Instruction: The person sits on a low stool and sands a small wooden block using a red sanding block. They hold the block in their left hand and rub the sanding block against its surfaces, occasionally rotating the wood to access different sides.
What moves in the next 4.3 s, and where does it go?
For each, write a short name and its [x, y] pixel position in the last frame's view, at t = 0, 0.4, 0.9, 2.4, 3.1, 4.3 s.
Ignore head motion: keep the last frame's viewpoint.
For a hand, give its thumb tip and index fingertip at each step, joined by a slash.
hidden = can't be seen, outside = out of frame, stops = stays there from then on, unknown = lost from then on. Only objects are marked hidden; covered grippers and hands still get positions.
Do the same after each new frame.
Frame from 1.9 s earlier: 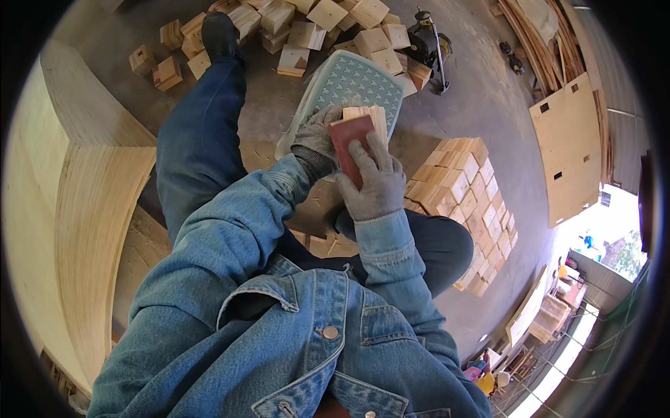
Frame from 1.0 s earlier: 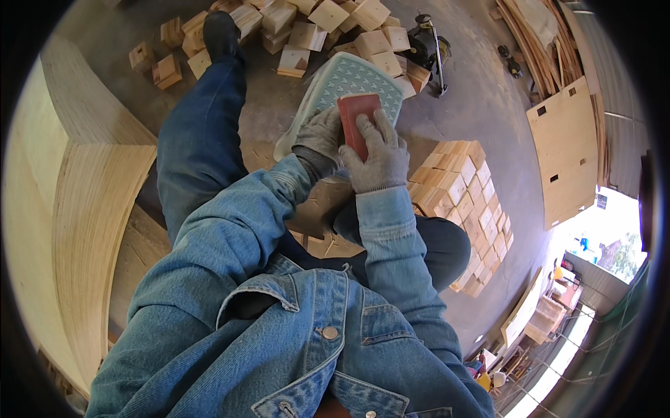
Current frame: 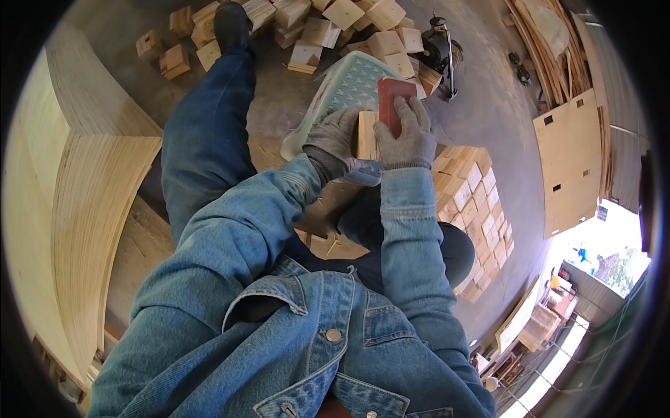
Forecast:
red sanding block: [397, 104] [398, 168] [398, 93] [412, 173] [407, 169] [399, 176]
left hand: [369, 157]/[360, 109] [358, 152]/[357, 106] [366, 156]/[357, 106] [368, 158]/[358, 109] [361, 153]/[376, 119] [356, 176]/[357, 121]
right hand: [381, 126]/[399, 100] [380, 193]/[401, 168] [383, 115]/[400, 88] [392, 195]/[417, 177] [387, 191]/[412, 172] [383, 194]/[406, 177]

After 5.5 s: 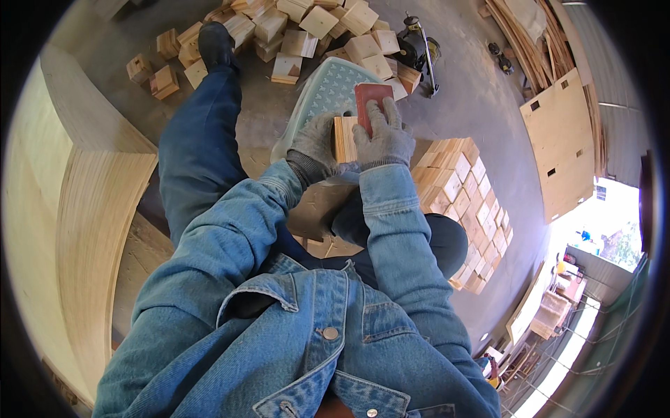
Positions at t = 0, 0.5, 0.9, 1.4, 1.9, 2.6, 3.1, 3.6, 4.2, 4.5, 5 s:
small wooden block: [348, 139] [355, 139] [354, 137] [359, 137] [354, 142] [360, 141] [357, 143] [361, 140] [351, 143] [362, 136] [348, 152]
red sanding block: [374, 108] [381, 168] [378, 116] [384, 161] [376, 96] [385, 155] [385, 121] [381, 158] [372, 126] [367, 177] [358, 94]
right hand: [358, 131]/[371, 104] [362, 193]/[376, 166] [362, 138]/[373, 114] [366, 185]/[379, 160] [365, 119]/[373, 95] [366, 178]/[380, 153] [368, 144]/[381, 121] [365, 180]/[377, 157] [357, 150]/[369, 126] [349, 204]/[361, 176] [345, 116]/[356, 92]

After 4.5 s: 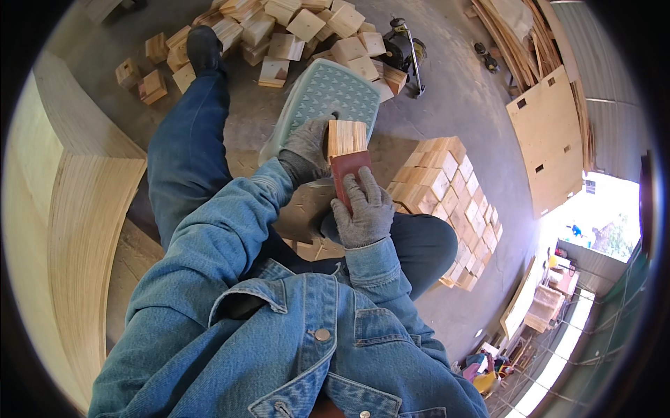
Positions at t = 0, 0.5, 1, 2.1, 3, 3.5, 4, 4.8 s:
small wooden block: [348, 138] [334, 154] [349, 140] [348, 139] [346, 137] [333, 146] [344, 135] [336, 147]
red sanding block: [353, 178] [342, 96] [347, 180] [350, 179] [354, 172] [350, 109] [354, 161] [355, 102]
right hand: [336, 205]/[347, 178] [331, 118]/[341, 94] [333, 210]/[344, 182] [336, 207]/[345, 179] [337, 199]/[349, 171] [337, 131]/[348, 109] [336, 188]/[349, 160] [342, 121]/[353, 99]

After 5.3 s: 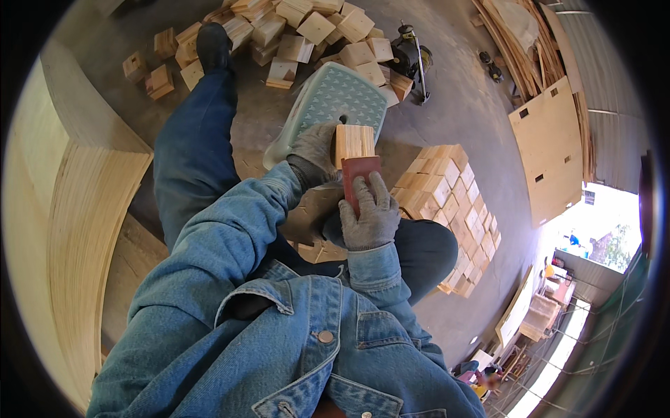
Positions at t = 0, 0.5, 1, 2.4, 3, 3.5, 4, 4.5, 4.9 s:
small wooden block: [355, 144] [343, 151] [355, 144] [344, 148] [353, 149] stops
red sanding block: [362, 182] [363, 103] [363, 183] [367, 147] [379, 173] [377, 129] [380, 157] [379, 148] [379, 125]
right hand: [344, 207]/[358, 181] [351, 122]/[362, 100] [344, 206]/[358, 181] [352, 172]/[364, 146] [359, 195]/[374, 171] [361, 152]/[372, 127] [358, 179]/[373, 155] [362, 169]/[374, 145] [362, 145]/[374, 121]

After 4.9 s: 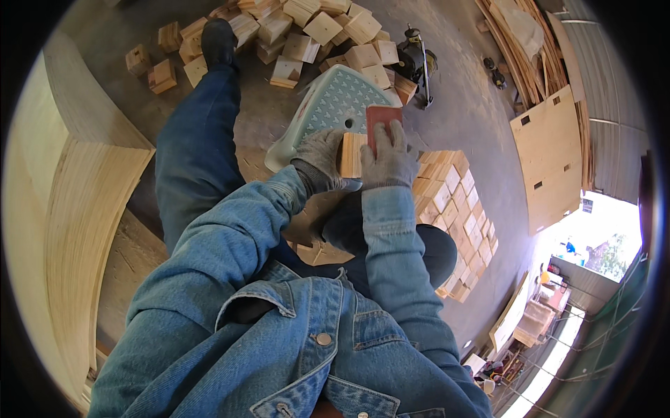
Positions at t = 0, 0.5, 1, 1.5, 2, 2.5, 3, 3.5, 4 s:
small wooden block: [353, 155] [358, 153] [371, 143] [350, 146] [344, 141] [341, 153] [351, 143] [345, 152] [353, 143]
red sanding block: [384, 129] [387, 196] [396, 197] [393, 193] [367, 175] [375, 112] [369, 180] [376, 113] [367, 180]
left hand: [351, 175]/[345, 132] [348, 176]/[347, 134] [354, 164]/[359, 113] [336, 162]/[350, 116] [331, 164]/[350, 113] [342, 161]/[344, 119] stops
right hand: [366, 149]/[379, 125] [366, 215]/[385, 195] [377, 211]/[400, 196] [378, 208]/[398, 194] [348, 201]/[365, 177] [355, 131]/[369, 109] [349, 204]/[365, 179] [358, 130]/[371, 109] [348, 204]/[362, 180]

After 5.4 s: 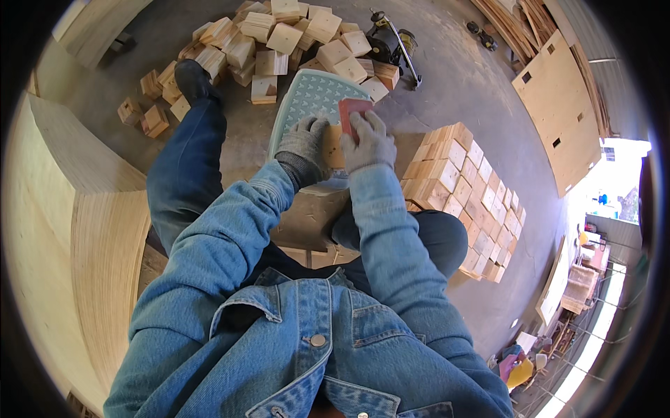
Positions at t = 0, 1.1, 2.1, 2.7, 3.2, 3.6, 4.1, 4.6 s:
red sanding block: [356, 119] [357, 127] [361, 130] [359, 191] [357, 172] [367, 146] [366, 192] [369, 182]
left hand: [329, 168]/[324, 120] [331, 169]/[328, 120] [333, 167]/[330, 124] [332, 166]/[327, 120] [331, 165]/[327, 121] [325, 156]/[328, 122] [333, 164]/[327, 117] [315, 165]/[307, 116]
right hand: [346, 140]/[354, 116] [353, 131]/[362, 115] [358, 134]/[366, 118] [357, 197]/[368, 178] [355, 177]/[368, 159] [363, 148]/[374, 136] [359, 200]/[374, 182] [360, 191]/[379, 175]

